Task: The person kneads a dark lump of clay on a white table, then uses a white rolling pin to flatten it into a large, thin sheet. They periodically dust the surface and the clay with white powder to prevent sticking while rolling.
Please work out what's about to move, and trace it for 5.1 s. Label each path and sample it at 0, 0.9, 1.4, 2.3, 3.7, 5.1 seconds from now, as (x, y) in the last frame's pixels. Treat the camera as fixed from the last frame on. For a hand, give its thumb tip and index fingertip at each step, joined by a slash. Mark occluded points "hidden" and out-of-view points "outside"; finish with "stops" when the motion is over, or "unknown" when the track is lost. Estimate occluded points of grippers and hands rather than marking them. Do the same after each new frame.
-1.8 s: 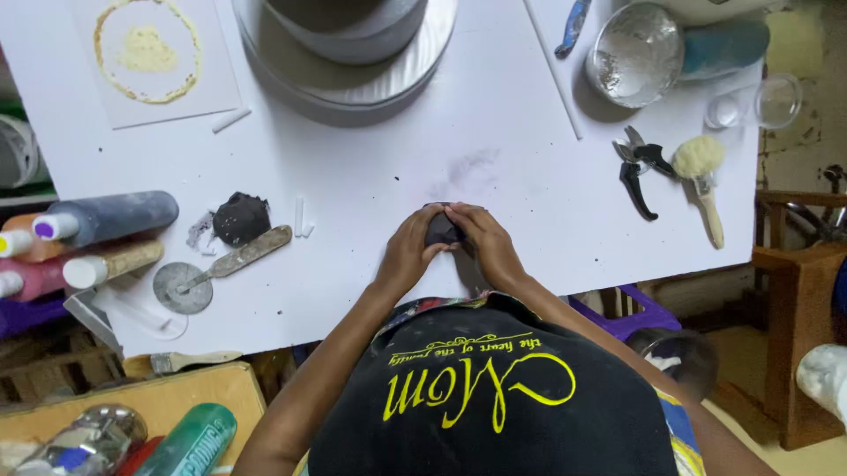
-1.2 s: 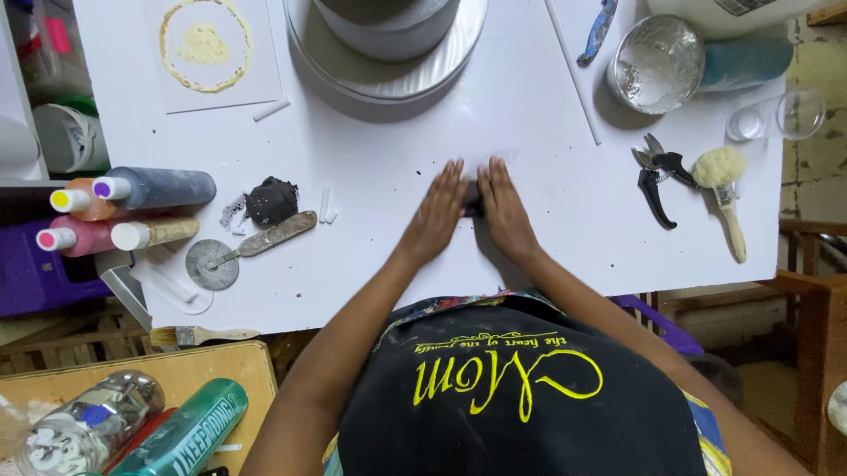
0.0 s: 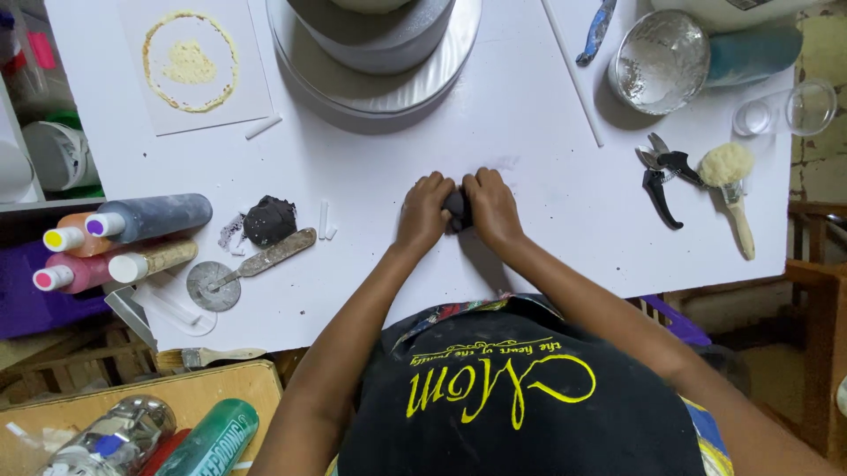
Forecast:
dark lump of clay: (458, 208) (455, 204) (526, 229) (481, 213) (477, 191) (475, 216)
left hand: (446, 214)/(451, 197) (455, 213)/(446, 179) (478, 313)/(504, 299) (474, 232)/(471, 195) (471, 201)/(469, 168) (478, 231)/(477, 187)
right hand: (466, 194)/(469, 189) (464, 176)/(461, 171) (549, 236)/(554, 215) (489, 195)/(481, 190) (486, 158)/(483, 159) (463, 228)/(481, 174)

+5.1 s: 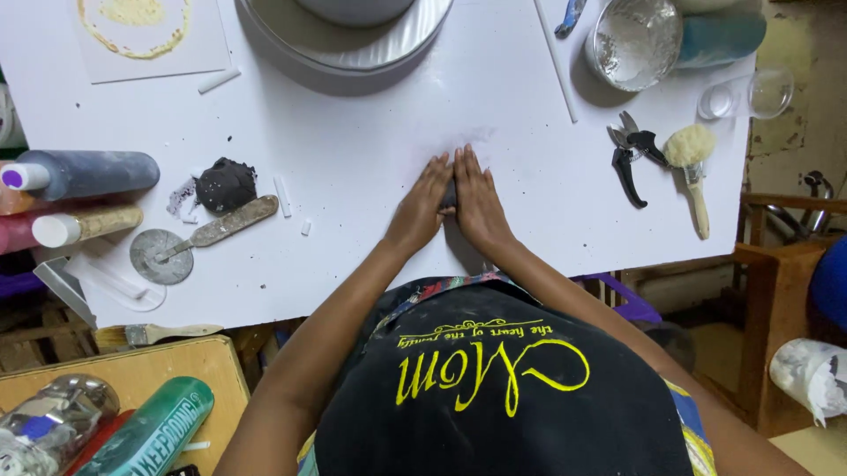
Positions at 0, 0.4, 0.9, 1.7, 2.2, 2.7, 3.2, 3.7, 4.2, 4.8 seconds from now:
dark lump of clay: (450, 194) (448, 159) (447, 202) (467, 194) (452, 202) (444, 162) (446, 210) (447, 172) (451, 193) (541, 183)
left hand: (453, 210)/(453, 164) (451, 155)/(450, 102) (444, 212)/(450, 194) (453, 212)/(459, 174) (440, 224)/(453, 180) (449, 173)/(448, 128) (440, 226)/(450, 202) (428, 161)/(446, 130) (449, 274)/(487, 282) (347, 166)/(315, 134)
right hand: (438, 207)/(457, 151) (439, 153)/(453, 98) (450, 199)/(455, 196) (479, 199)/(471, 167) (449, 211)/(458, 149) (451, 159)/(457, 97) (455, 228)/(454, 202) (457, 144)/(446, 106) (458, 203)/(462, 172) (558, 173)/(540, 176)

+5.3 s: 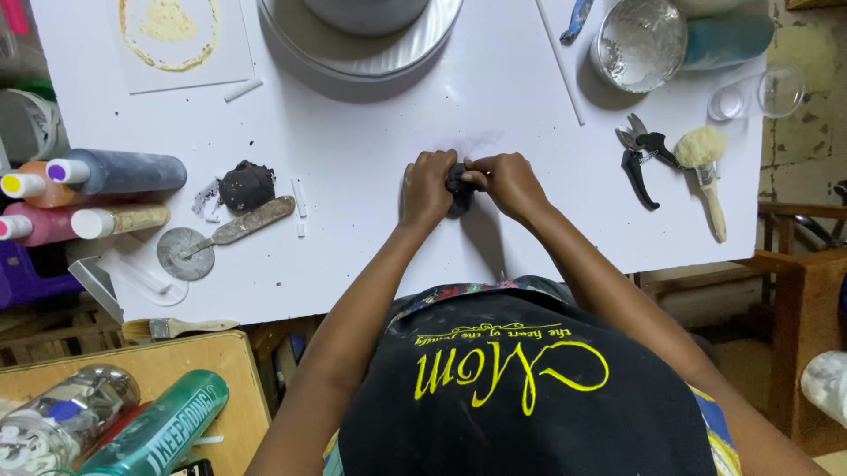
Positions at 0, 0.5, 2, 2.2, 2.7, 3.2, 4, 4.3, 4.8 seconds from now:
dark lump of clay: (458, 186) (450, 207) (457, 205) (451, 219) (453, 171) (450, 211) (359, 198) (357, 219) (358, 229)
left hand: (453, 177)/(453, 173) (444, 220)/(449, 185) (441, 240)/(460, 199) (472, 238)/(476, 221) (486, 120)/(479, 80) (481, 242)/(471, 196) (373, 202)/(350, 179) (371, 215)/(356, 202) (386, 231)/(359, 212)
right hand: (465, 174)/(466, 169) (455, 221)/(457, 186) (475, 225)/(462, 196) (476, 238)/(471, 225) (487, 135)/(496, 91) (591, 108)/(581, 92) (481, 147)/(511, 115) (415, 260)/(392, 229) (388, 241)/(371, 192)

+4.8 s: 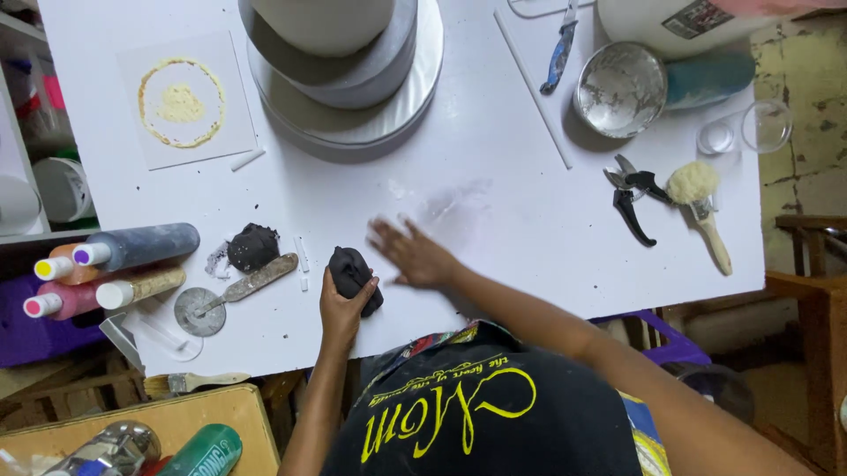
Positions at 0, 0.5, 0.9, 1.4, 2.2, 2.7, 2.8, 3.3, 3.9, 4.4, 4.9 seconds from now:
dark lump of clay: (353, 278) (425, 246) (416, 269) (403, 248) (436, 223) (431, 206) (435, 212) (440, 219) (453, 230) (455, 230) (426, 222)
left hand: (380, 279)/(354, 261) (448, 257)/(424, 223) (433, 273)/(412, 238) (420, 242)/(396, 228) (437, 257)/(408, 215) (424, 220)/(424, 196) (427, 241)/(440, 222) (447, 243)/(438, 175) (466, 268)/(462, 234) (443, 227)/(450, 219) (418, 224)/(427, 187)
right hand: (384, 286)/(366, 240) (463, 236)/(449, 199) (405, 275)/(368, 243) (442, 207)/(444, 168) (392, 226)/(406, 225) (416, 158)/(414, 164) (435, 195)/(429, 183) (444, 209)/(445, 211) (489, 230)/(476, 214) (458, 226)/(464, 223) (434, 212)/(439, 206)

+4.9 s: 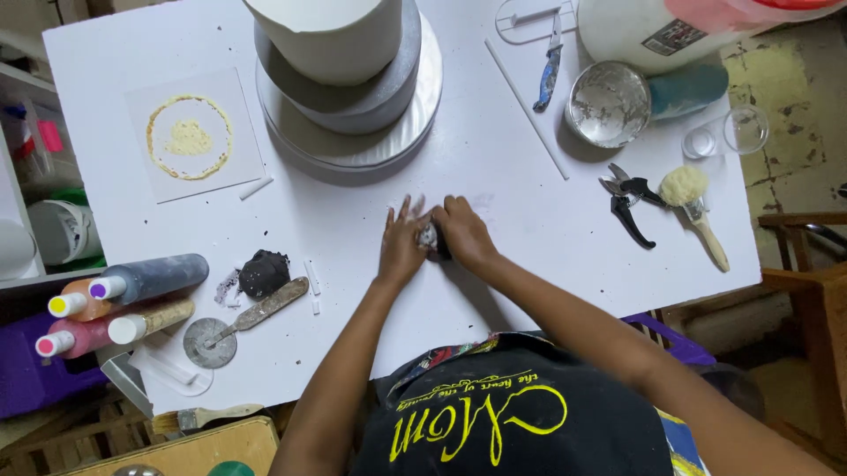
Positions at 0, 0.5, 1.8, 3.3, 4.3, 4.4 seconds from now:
dark lump of clay: (434, 239) (445, 251) (460, 240) (447, 224) (453, 254) (452, 262)
left hand: (426, 241)/(433, 206) (437, 278)/(431, 255) (453, 250)/(449, 226) (441, 227)/(438, 185) (464, 284)/(459, 246) (475, 320)/(467, 272)
right hand: (440, 229)/(445, 223) (465, 266)/(457, 252) (469, 230)/(471, 218) (459, 185)/(445, 156) (475, 258)/(461, 236) (482, 284)/(466, 258)

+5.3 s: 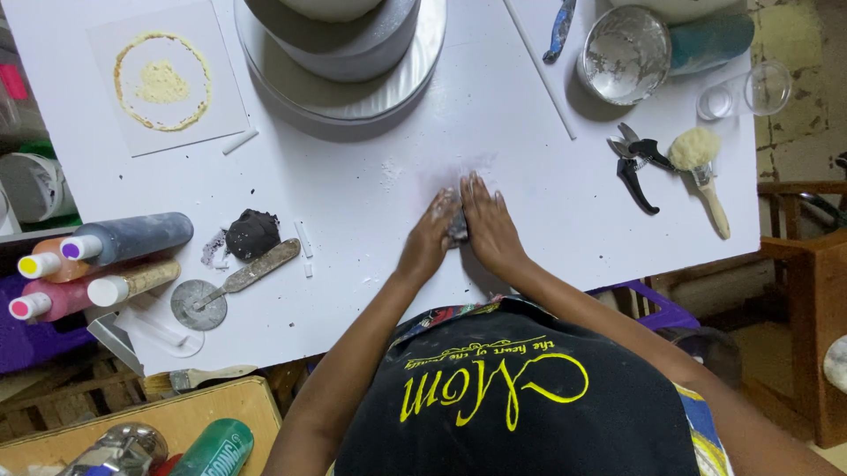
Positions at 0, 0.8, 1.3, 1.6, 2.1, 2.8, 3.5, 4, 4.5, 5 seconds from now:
dark lump of clay: (458, 225) (451, 208) (455, 234) (465, 215) (467, 234) (462, 225) (474, 223) (456, 204) (466, 230) (461, 204)
left hand: (444, 233)/(459, 202) (440, 218)/(441, 181) (474, 288)/(468, 247) (458, 231)/(450, 186) (464, 251)/(466, 209) (456, 244)/(454, 217) (472, 257)/(475, 224) (457, 214)/(455, 176) (482, 288)/(474, 247) (461, 207)/(458, 186)
right hand: (477, 221)/(461, 182) (457, 195)/(457, 195) (484, 254)/(471, 227) (472, 221)/(470, 198) (468, 244)/(465, 194) (479, 234)/(471, 225) (479, 241)/(476, 214) (466, 192)/(465, 187) (490, 253)/(481, 229) (470, 184)/(475, 189)

